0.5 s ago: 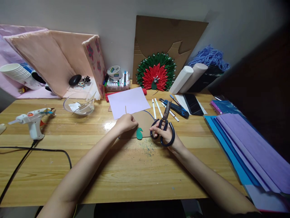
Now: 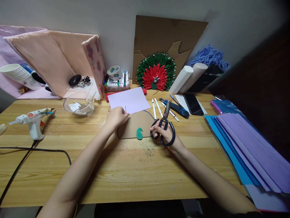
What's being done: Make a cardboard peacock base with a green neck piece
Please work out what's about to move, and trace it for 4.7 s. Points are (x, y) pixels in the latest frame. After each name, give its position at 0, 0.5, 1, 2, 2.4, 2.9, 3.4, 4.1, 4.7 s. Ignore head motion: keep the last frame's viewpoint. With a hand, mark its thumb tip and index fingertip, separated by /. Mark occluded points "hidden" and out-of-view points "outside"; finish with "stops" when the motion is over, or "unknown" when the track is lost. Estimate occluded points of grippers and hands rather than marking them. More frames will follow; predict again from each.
black-handled scissors: (164, 123) (163, 123) (164, 122) (164, 122) (163, 123) (161, 121) (153, 132) (153, 133) (151, 134)
small brown cardboard strip: (126, 110) (127, 109) (151, 117) (157, 120) (154, 123) (144, 108) (139, 106) (139, 107) (138, 109)
left hand: (129, 115)/(126, 118) (125, 113)/(124, 116) (152, 117)/(149, 120) (156, 120)/(152, 123) (154, 122)/(150, 124) (150, 114)/(146, 118) (145, 111)/(142, 114) (145, 112)/(142, 115) (142, 107)/(138, 113)
right hand: (153, 125)/(156, 126) (153, 125)/(156, 126) (153, 124)/(156, 125) (152, 126)/(156, 126) (151, 127)/(154, 127) (158, 121)/(153, 129) (157, 131)/(148, 142) (157, 134)/(149, 143) (153, 138)/(150, 142)

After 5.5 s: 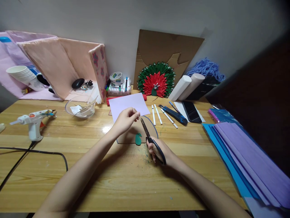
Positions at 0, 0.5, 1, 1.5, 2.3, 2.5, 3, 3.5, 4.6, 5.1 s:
black-handled scissors: (150, 139) (150, 139) (150, 139) (150, 139) (151, 138) (151, 139) (154, 135) (149, 141) stops
left hand: (142, 113)/(138, 117) (141, 112)/(138, 117) (144, 115)/(140, 119) (146, 114)/(140, 119) (146, 115)/(142, 120) (145, 114)/(141, 120) (139, 109)/(135, 112) (143, 112)/(138, 116) stops
right hand: (148, 144)/(148, 148) (147, 144)/(148, 147) (149, 145)/(149, 148) (146, 144)/(148, 146) (149, 144)/(149, 147) (148, 143)/(150, 147) (159, 138)/(150, 145) (154, 145)/(148, 151) (152, 144)/(148, 151) (152, 144)/(148, 152)

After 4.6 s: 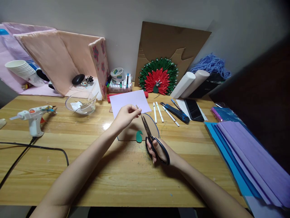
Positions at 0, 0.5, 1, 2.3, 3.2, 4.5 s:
black-handled scissors: (150, 138) (151, 138) (163, 126) (167, 126) (163, 128) (151, 137)
small brown cardboard strip: (138, 108) (139, 109) (152, 126) (156, 128) (153, 123) (137, 109)
left hand: (146, 110)/(139, 113) (146, 111)/(140, 113) (154, 119)/(149, 121) (155, 129)/(153, 133) (154, 124)/(151, 127) (138, 115)/(137, 118)
right hand: (154, 141)/(149, 149) (153, 142)/(149, 149) (155, 127)/(154, 129) (157, 127)/(157, 129) (154, 128)/(154, 132) (154, 140)/(149, 147)

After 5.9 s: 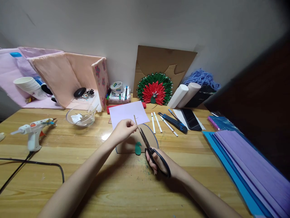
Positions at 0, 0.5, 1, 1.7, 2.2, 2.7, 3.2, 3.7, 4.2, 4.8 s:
left hand: (138, 127)/(136, 130) (138, 127)/(136, 130) (139, 127)/(136, 130) (139, 127)/(136, 130) (138, 126)/(136, 130) (139, 122)/(138, 127) (141, 123)/(141, 128) (141, 122)/(141, 128) (142, 122)/(143, 126) (143, 123)/(144, 127)
right hand: (154, 154)/(149, 160) (154, 155)/(150, 161) (152, 155)/(150, 160) (151, 155)/(151, 160) (147, 154)/(149, 157) (146, 155)/(150, 158) (153, 156)/(150, 160) (150, 155)/(150, 159) (152, 155)/(148, 159) (149, 154)/(148, 157)

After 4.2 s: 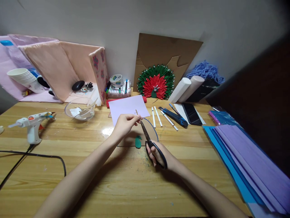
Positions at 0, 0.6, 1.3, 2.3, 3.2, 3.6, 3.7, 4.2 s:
black-handled scissors: (150, 143) (150, 142) (151, 141) (152, 140) (177, 128) stops
left hand: (142, 116)/(143, 120) (143, 117)/(145, 121) (141, 113)/(140, 117) (143, 115)/(141, 119) (136, 131)/(137, 130) (127, 117)/(128, 117) stops
right hand: (153, 148)/(148, 152) (149, 147)/(148, 150) (150, 148)/(150, 151) (150, 145)/(149, 149) (177, 131)/(182, 134) (177, 130)/(181, 131) (174, 125)/(174, 125) (142, 111)/(142, 111)

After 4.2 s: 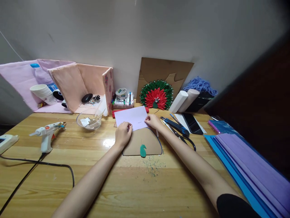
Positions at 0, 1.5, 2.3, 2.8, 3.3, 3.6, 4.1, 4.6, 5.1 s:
thin cardboard sliver: (145, 121) hidden hidden (147, 136) (146, 141) stops
left hand: (131, 126)/(132, 127) (134, 129)/(135, 130) stops
right hand: (146, 121)/(146, 121) (148, 121)/(148, 120) (148, 123)/(149, 125) (148, 135)/(147, 133) (147, 139)/(148, 139) (145, 139)/(147, 139) (144, 140)/(146, 139) (151, 126)/(150, 125) (146, 139)/(145, 139)

